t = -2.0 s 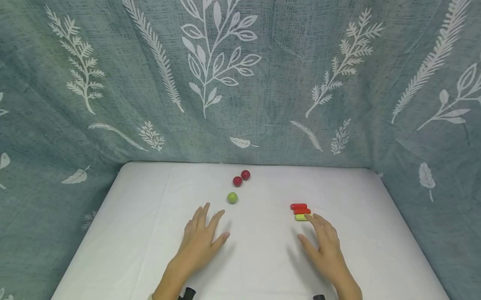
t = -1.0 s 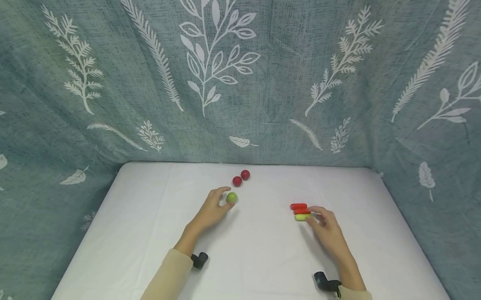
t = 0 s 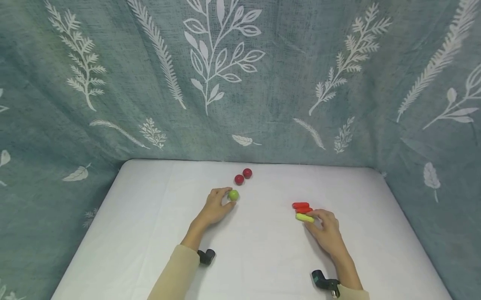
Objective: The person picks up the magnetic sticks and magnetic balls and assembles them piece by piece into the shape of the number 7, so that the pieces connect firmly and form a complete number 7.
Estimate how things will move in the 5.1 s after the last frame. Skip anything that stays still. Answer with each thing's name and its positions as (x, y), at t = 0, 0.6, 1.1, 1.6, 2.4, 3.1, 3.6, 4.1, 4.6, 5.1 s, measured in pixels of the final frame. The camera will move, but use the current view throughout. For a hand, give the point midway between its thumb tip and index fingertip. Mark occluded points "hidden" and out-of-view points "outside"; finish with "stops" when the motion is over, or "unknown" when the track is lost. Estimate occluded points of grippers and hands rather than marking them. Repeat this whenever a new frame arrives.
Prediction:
green magnetic ball: (234, 195) (233, 194) (232, 198) (231, 212) (229, 222) stops
lime green magnetic stick: (305, 217) (304, 218) (305, 218) (298, 218) (275, 224) (257, 225) (251, 225) (245, 225) stops
left hand: (239, 193) (239, 192) (239, 195) (238, 209) (236, 219) stops
right hand: (310, 216) (310, 217) (310, 216) (301, 216) (281, 222) (263, 223) (258, 222) (251, 222) stops

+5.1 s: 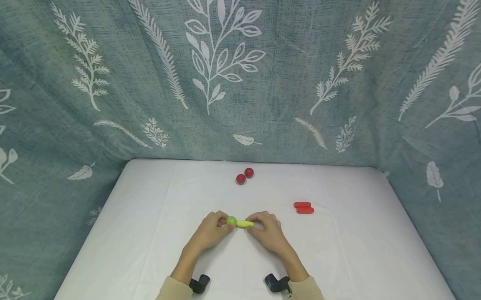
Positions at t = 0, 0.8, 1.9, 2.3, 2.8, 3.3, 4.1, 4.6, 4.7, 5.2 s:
red magnetic ball: (249, 172) (249, 172) (249, 172) (248, 173) (252, 172) (260, 180) (263, 218) (260, 225) stops
right hand: (251, 221) (255, 214) (256, 169) (255, 170) (257, 170) (266, 179) (268, 215) (265, 222) stops

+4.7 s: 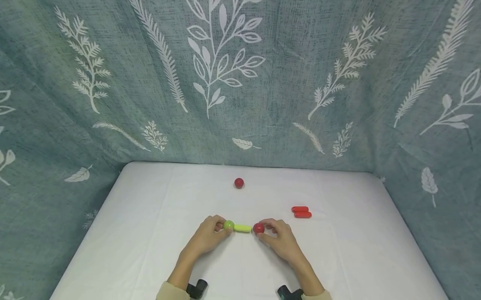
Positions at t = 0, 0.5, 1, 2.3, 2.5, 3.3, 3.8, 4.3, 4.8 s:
red magnetic stick: (303, 215) (303, 215) (303, 215) (303, 215) (303, 215) (303, 214) (303, 218) (301, 219) (294, 224)
right hand: (263, 226) (261, 227) (261, 224) (281, 220) (291, 216) (308, 211) (307, 215) (305, 217) (298, 221)

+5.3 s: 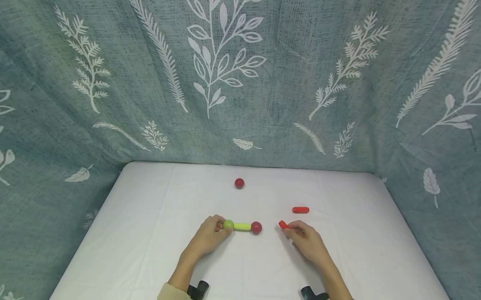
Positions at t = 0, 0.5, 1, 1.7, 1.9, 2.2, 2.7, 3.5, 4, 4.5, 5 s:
red magnetic stick: (285, 227) (272, 240) (261, 247) (254, 245) (254, 243) stops
right hand: (289, 226) (276, 238) (266, 245) (260, 244) (260, 242) stops

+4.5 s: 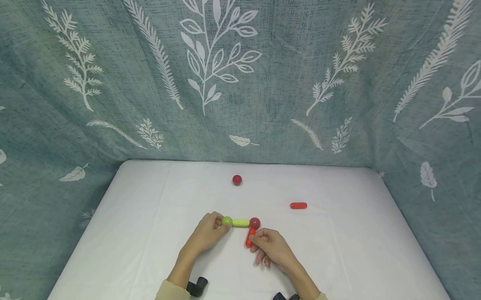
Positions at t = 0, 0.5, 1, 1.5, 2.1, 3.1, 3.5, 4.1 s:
left hand: (234, 220) (233, 214) (239, 178) (239, 183) (236, 219) stops
right hand: (255, 237) (256, 236) (257, 237) (256, 237) (256, 237) (281, 226) (303, 206) (301, 203)

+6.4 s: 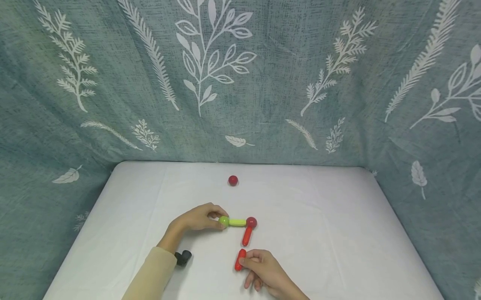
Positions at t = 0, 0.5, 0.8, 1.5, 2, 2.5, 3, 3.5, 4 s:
red magnetic ball: (233, 180) (233, 180) (233, 180) (233, 180) (233, 180) (233, 180) (233, 180) (233, 181) (229, 192)
left hand: (232, 220) (232, 219) (232, 219) (232, 218) (233, 218) (233, 207) (240, 177) (241, 179) (236, 190)
right hand: (245, 258) (245, 254) (245, 252) (253, 238) stops

